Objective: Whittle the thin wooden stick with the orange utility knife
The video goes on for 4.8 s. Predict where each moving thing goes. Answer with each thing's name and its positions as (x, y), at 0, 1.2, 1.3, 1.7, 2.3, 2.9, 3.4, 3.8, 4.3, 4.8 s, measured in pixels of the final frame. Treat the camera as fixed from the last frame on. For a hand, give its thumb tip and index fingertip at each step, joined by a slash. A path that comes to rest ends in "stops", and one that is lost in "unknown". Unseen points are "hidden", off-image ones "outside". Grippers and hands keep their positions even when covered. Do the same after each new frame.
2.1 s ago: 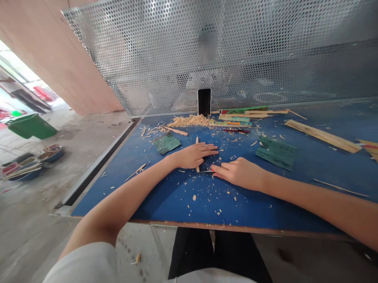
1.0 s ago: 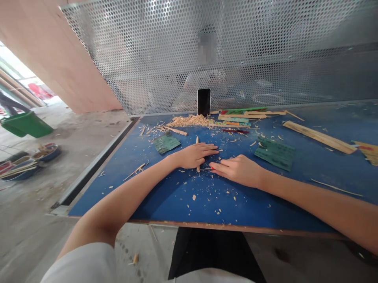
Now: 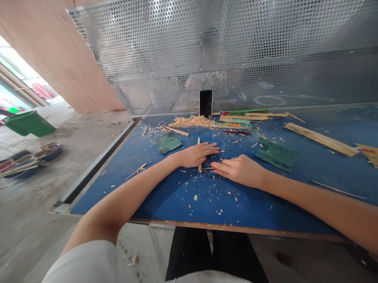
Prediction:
orange utility knife: (214, 168) (226, 159) (228, 158) (230, 160) (221, 169) (225, 170) stops
left hand: (207, 157)/(222, 154) (207, 150)/(217, 146) (204, 151)/(213, 148) (205, 153)/(214, 148) (202, 165)/(201, 162) stops
right hand: (217, 172)/(214, 166) (227, 163)/(223, 156) (228, 162)/(224, 155) (228, 163)/(226, 156) (227, 173)/(218, 168) (228, 172)/(216, 171) stops

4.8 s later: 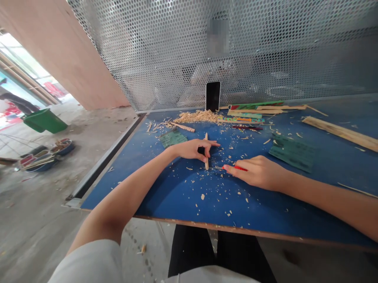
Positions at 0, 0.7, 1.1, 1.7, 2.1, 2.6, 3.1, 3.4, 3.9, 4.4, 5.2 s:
thin wooden stick: (207, 152) (207, 151) (206, 152) (207, 151) (198, 142) (223, 149) (221, 149) (217, 147) (216, 149) (223, 153) (214, 162)
orange utility knife: (234, 167) (230, 170) (233, 169) (234, 155) (251, 139) (255, 132) (253, 142) (250, 144) (248, 148) (247, 147) (265, 127)
left hand: (209, 161)/(206, 159) (209, 161)/(207, 159) (208, 161)/(206, 159) (212, 157)/(209, 156) (213, 143)/(211, 142) (235, 142)/(229, 143) (237, 148)/(223, 152) (230, 145)/(217, 152) (222, 150)/(224, 150) (229, 156)/(228, 161) (233, 152)/(237, 152)
right hand: (239, 171)/(225, 169) (237, 172)/(223, 170) (237, 171)/(223, 168) (239, 161)/(231, 154) (245, 143)/(242, 134) (251, 137)/(245, 129) (246, 142)/(246, 143) (243, 145)/(243, 146) (234, 150)/(236, 153) (234, 150)/(247, 158) (253, 132)/(259, 138)

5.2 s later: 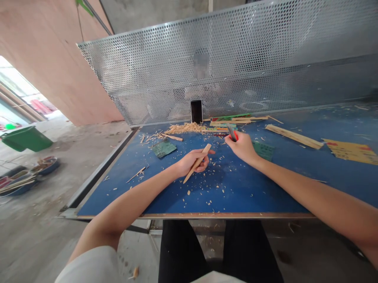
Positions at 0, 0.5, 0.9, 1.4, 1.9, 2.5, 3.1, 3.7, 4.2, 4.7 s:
thin wooden stick: (197, 164) (193, 146) (198, 143) (194, 143) (196, 143) (197, 143) (199, 143) (196, 145) (198, 146) (217, 152)
orange utility knife: (233, 134) (228, 142) (219, 139) (211, 141) (210, 144) (210, 140) (218, 137) (212, 144) (211, 143) (215, 140)
left hand: (210, 154)/(214, 154) (201, 140)/(197, 149) (204, 142)/(202, 143) (198, 139)/(196, 145) (199, 142)/(196, 146) unknown
right hand: (226, 139)/(230, 143) (221, 141)/(230, 146) (213, 137)/(219, 144) (207, 142)/(208, 145) (206, 144)/(208, 149) (211, 141)/(212, 141) (215, 136)/(215, 141) (209, 145)/(209, 145) (209, 145)/(210, 145) unknown

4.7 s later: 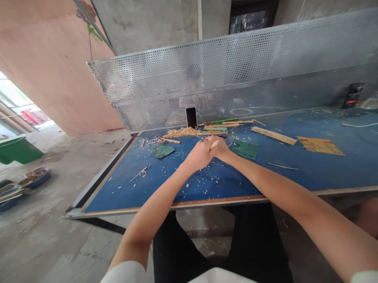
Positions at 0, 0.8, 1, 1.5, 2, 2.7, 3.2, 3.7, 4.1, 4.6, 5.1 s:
thin wooden stick: (210, 148) (199, 142) (198, 143) (195, 141) (195, 145) (190, 148) (192, 151) (191, 153) stops
orange utility knife: (209, 140) (215, 136) (215, 137) (212, 139) (213, 138) (212, 149) (209, 155) (206, 159) stops
left hand: (218, 145)/(214, 151) (207, 141)/(203, 147) (206, 141)/(203, 147) (204, 139)/(199, 147) (205, 143)/(201, 145) (200, 153)/(200, 154) (197, 157)/(199, 156) (198, 151)/(202, 151) (195, 153)/(201, 146) stops

